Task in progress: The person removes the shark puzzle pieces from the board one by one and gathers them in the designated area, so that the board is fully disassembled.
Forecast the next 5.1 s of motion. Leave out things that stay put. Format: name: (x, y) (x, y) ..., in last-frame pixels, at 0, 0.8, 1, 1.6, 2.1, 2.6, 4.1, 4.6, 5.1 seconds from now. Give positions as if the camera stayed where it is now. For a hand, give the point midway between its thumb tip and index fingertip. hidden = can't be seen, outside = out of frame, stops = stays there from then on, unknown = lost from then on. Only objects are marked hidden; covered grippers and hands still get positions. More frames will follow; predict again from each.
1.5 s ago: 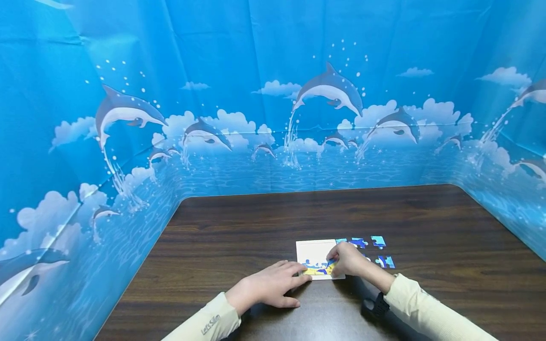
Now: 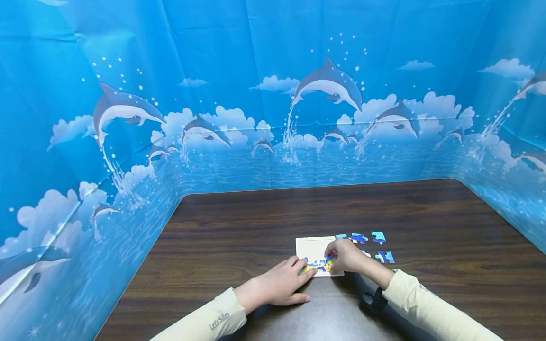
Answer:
yellow and blue corner puzzle piece with orange marking: (329, 264) (330, 262) (331, 263) (331, 264) (331, 264) (342, 260) (396, 282) stops
right hand: (323, 267) (324, 267) (325, 267) (324, 268) (325, 266) (333, 263) (386, 284) (388, 284) (373, 264)

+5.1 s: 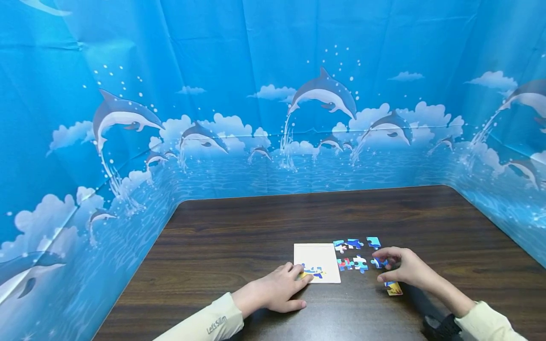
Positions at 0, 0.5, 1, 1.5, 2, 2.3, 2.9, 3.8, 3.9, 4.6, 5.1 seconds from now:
blue and yellow edge puzzle piece with shark fin: (317, 273) (317, 273) (317, 273) (317, 273) (317, 273) (317, 272) (317, 272) (316, 271) (316, 269) (341, 265) (361, 273)
left hand: (304, 291) (304, 291) (299, 292) (294, 290) stops
right hand: (369, 268) (354, 253) (325, 264) (317, 270) (314, 275) (314, 279) (314, 278) (315, 274) (316, 271) (340, 268) (360, 278)

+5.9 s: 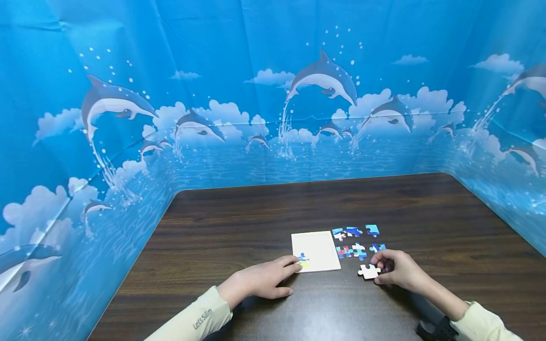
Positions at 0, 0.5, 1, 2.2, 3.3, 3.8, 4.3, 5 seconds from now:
right hand: (367, 275) (368, 277) (358, 264) (313, 249) (297, 263) (296, 264) stops

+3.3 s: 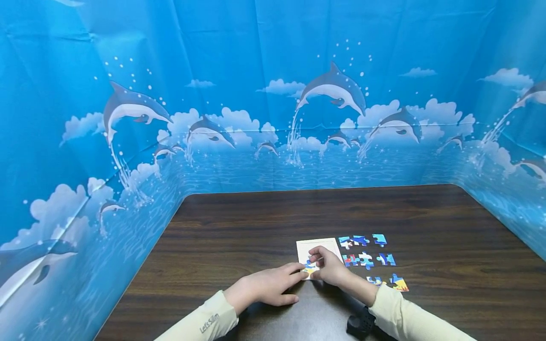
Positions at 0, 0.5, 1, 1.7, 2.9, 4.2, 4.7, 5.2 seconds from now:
light blue and yellow corner puzzle piece: (311, 268) (309, 267) (310, 266) (308, 267) (327, 260) (355, 284) stops
right hand: (304, 268) (302, 270) (303, 271) (300, 272) (316, 260) (343, 286) stops

